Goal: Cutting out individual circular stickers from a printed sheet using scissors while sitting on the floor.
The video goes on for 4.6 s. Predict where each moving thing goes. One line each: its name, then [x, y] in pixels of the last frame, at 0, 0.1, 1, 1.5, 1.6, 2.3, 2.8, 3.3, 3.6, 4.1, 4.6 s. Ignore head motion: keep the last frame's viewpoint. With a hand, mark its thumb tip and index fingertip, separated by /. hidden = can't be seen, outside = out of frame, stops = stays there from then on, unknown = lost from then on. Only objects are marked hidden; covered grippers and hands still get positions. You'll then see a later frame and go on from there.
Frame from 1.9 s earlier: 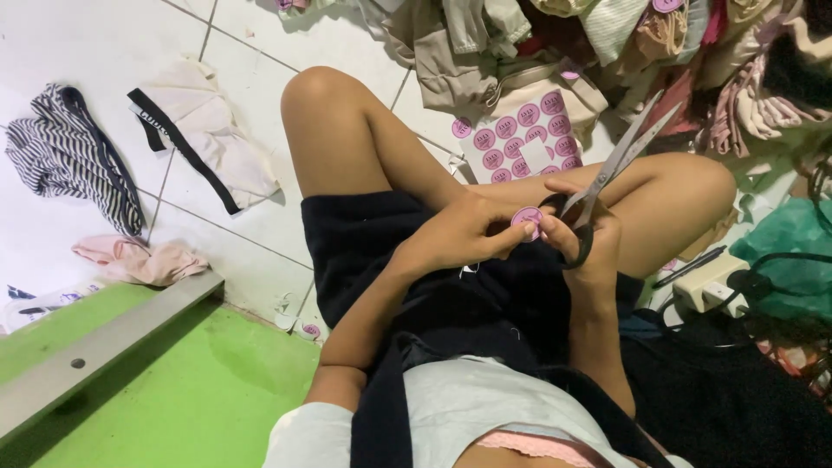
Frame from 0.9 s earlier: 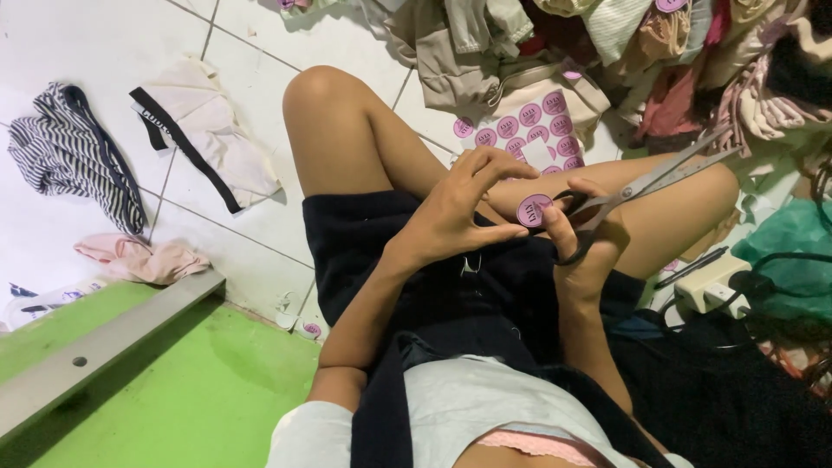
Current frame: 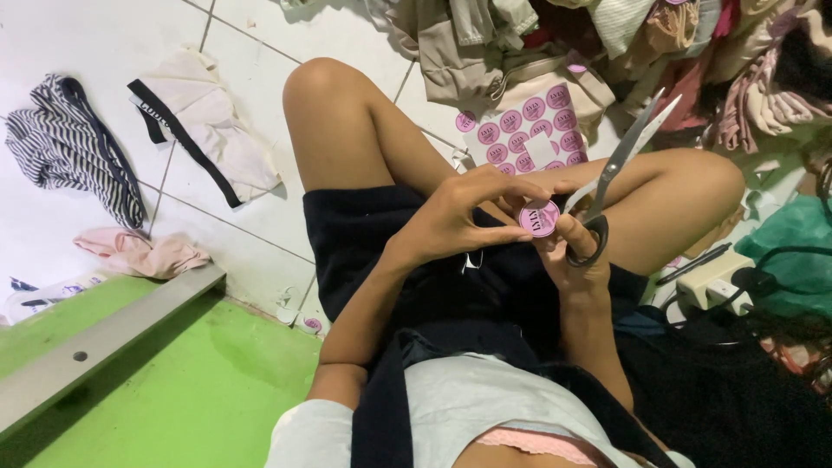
black-handled metal scissors: [607, 175] [611, 175] [541, 210] [540, 210] [539, 210] [540, 213] [541, 211] [547, 211] stops
round pink sticker cutout: [538, 217] [538, 214] [526, 192] [523, 188] [523, 188] [523, 186] [522, 189] [526, 193] stops
left hand: [539, 238]/[551, 195] [535, 240]/[544, 195] [537, 216]/[511, 181] [534, 213]/[506, 177] [534, 213]/[507, 178] [530, 211]/[502, 179] [526, 210]/[501, 181] [525, 213]/[506, 177] [528, 218]/[511, 177] stops
right hand: [556, 210]/[563, 183] [560, 210]/[567, 183] [507, 261]/[506, 255] [506, 260]/[505, 260] [506, 259]/[506, 258] [503, 260]/[505, 252] [508, 258]/[511, 239] [523, 267]/[516, 237] [520, 267]/[522, 226] stops

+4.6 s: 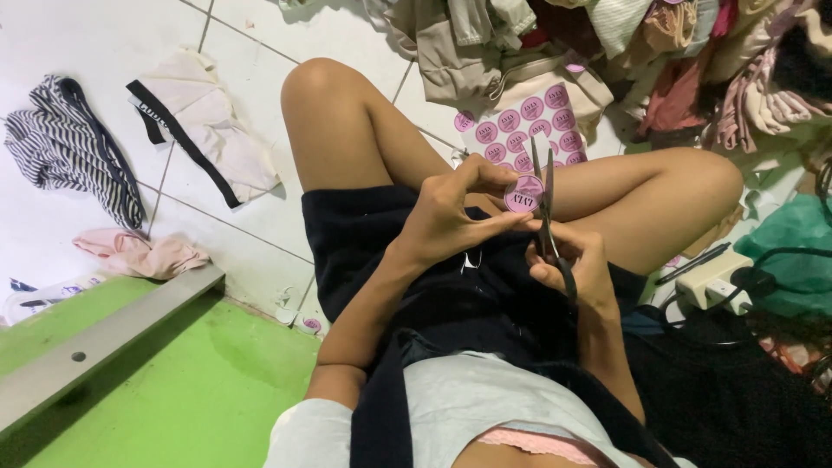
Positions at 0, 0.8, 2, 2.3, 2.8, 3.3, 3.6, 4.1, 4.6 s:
black-handled metal scissors: [546, 214] [547, 212] [550, 212] [558, 209] [581, 168] [616, 156] [605, 119] [562, 108] [539, 158]
round pink sticker cutout: [524, 195] [526, 195] [525, 197] [522, 196] [525, 203] [580, 152] [572, 130] [527, 128] [507, 141]
left hand: [526, 219]/[509, 179] [526, 218]/[511, 179] [526, 220]/[508, 182] [520, 221]/[501, 185] [520, 220]/[534, 183] [477, 165]/[475, 144] [499, 140]/[504, 116] [522, 141]/[519, 122] [507, 146]/[508, 136]
right hand: [521, 270]/[524, 224] [522, 264]/[525, 224] [522, 265]/[521, 225] [528, 259]/[520, 216] [531, 210]/[534, 180] [581, 166]/[605, 135] [573, 141]/[595, 117] [523, 137]/[539, 113] [512, 182]/[509, 158]

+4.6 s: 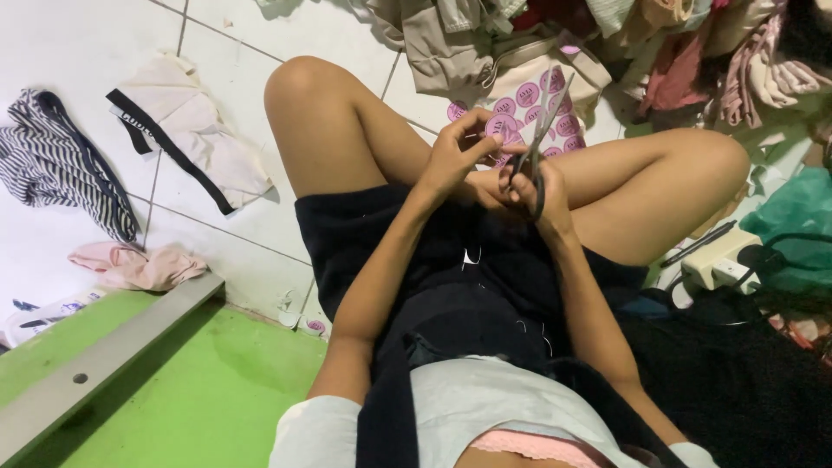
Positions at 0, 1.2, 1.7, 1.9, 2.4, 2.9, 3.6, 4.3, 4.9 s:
black-handled metal scissors: [536, 146] [522, 222] [523, 225] stops
round pink sticker cutout: [502, 130] [498, 198] [499, 202] [502, 204] stops
left hand: [503, 135]/[502, 124] [506, 203]/[491, 216] [508, 209]/[495, 220] [511, 210]/[498, 221] [513, 210]/[498, 223] stops
right hand: [509, 173]/[505, 147] [505, 293]/[491, 253] [503, 292]/[494, 245] [506, 295]/[495, 245] [507, 299]/[500, 252] [506, 291]/[504, 254] [508, 298]/[499, 252] [509, 290]/[505, 245] [506, 288]/[504, 246]

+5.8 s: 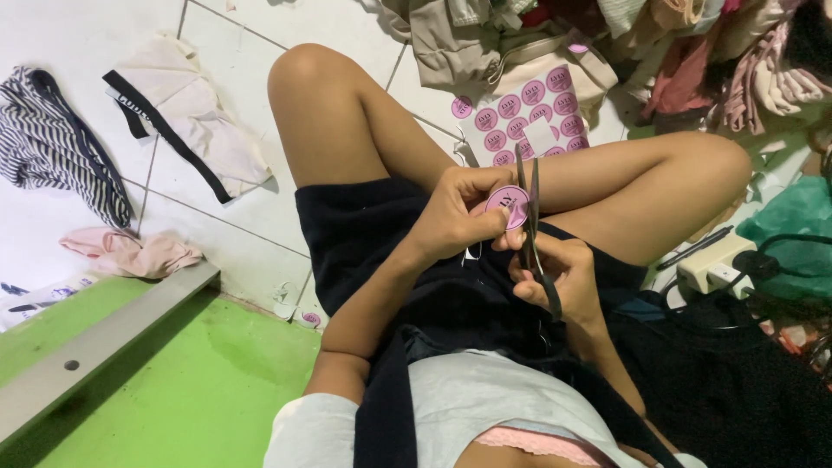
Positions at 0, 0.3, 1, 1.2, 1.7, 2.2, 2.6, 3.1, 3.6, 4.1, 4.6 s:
black-handled metal scissors: [532, 230] [532, 230] [536, 230] [535, 232] [533, 234] [543, 221] [532, 216] [530, 208] [514, 203] stops
round pink sticker cutout: [507, 207] [509, 207] [513, 213] [512, 214] [509, 215] [521, 198] [513, 193] [511, 185] [494, 178] [491, 180] [488, 181]
left hand: [517, 216]/[499, 227] [514, 214]/[499, 223] [522, 230]/[495, 241] [514, 227]/[489, 236] [516, 223]/[501, 232] [531, 194]/[517, 208] [526, 181]/[511, 204] [525, 175]/[514, 200] [507, 168]/[502, 195] stops
right hand: [506, 290]/[503, 248] [507, 288]/[505, 245] [515, 304]/[512, 254] [516, 307]/[509, 257] [515, 307]/[507, 253] [506, 290]/[510, 231] [504, 289]/[502, 254] [495, 274]/[501, 258] [483, 260]/[487, 237] stops

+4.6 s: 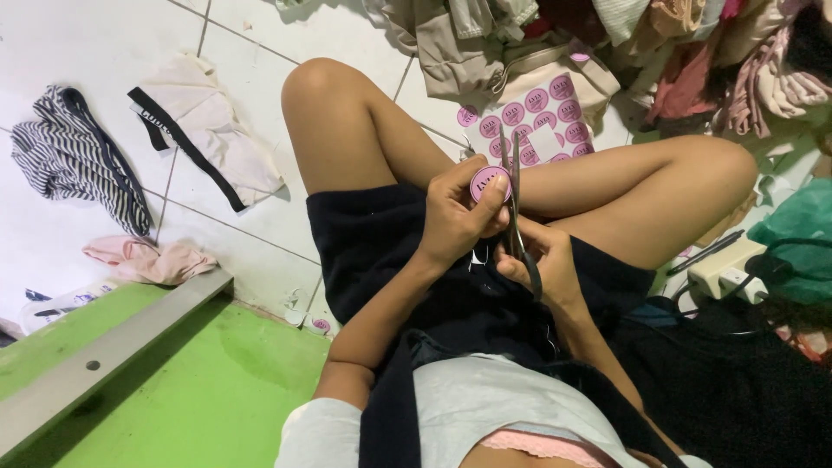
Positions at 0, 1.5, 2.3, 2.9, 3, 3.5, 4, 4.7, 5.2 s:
black-handled metal scissors: [514, 208] [513, 211] [510, 210] [507, 212] [507, 212] [507, 214] [522, 187] [566, 149] [572, 151]
round pink sticker cutout: [490, 185] [486, 189] [483, 189] [478, 195] [478, 196] [476, 197] [463, 179] [495, 181] [495, 187]
left hand: [506, 175]/[499, 200] [504, 185]/[492, 208] [501, 188]/[489, 207] [496, 199]/[487, 214] [496, 202]/[489, 215] [495, 201]/[486, 215] [476, 184]/[467, 198] [504, 216]/[496, 148] [503, 210]/[501, 165]
right hand: [490, 264]/[489, 235] [498, 274]/[490, 228] [497, 273]/[488, 226] [499, 281]/[493, 241] [501, 281]/[492, 239] [503, 275]/[494, 238] [506, 225]/[490, 197] [505, 180]/[524, 158] [521, 182]/[527, 164]

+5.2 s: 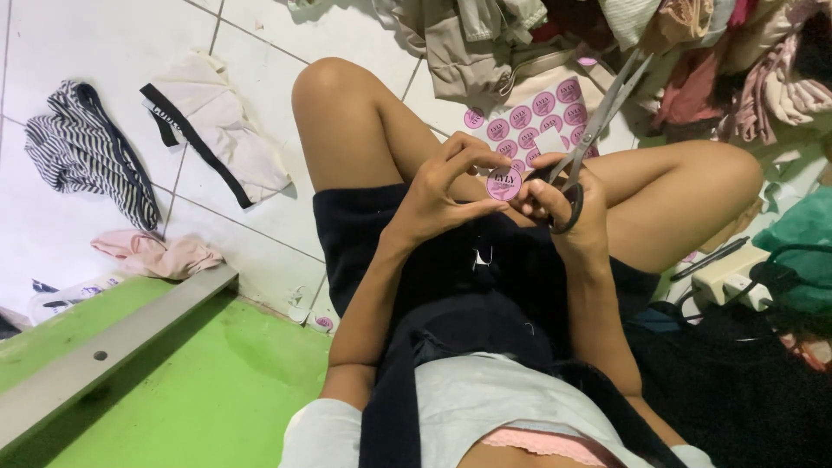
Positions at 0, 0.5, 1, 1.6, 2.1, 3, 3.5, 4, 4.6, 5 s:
black-handled metal scissors: [581, 149] [586, 150] [611, 162] [554, 182] [515, 204] [517, 203] stops
left hand: [512, 207]/[511, 161] [506, 204]/[513, 163] [529, 208]/[523, 192] [513, 178]/[504, 213] [506, 171]/[491, 202] [511, 174]/[500, 203] [515, 174]/[504, 205] [512, 170]/[498, 201] [514, 171]/[501, 205] [510, 176]/[499, 208]
right hand: [529, 180]/[536, 162] [533, 184]/[538, 162] [538, 184]/[563, 163] [527, 242]/[507, 194] [495, 265]/[486, 233] [485, 259]/[490, 236] [488, 252]/[493, 229] [494, 257]/[495, 229] [498, 250]/[500, 225] [499, 255]/[504, 234]

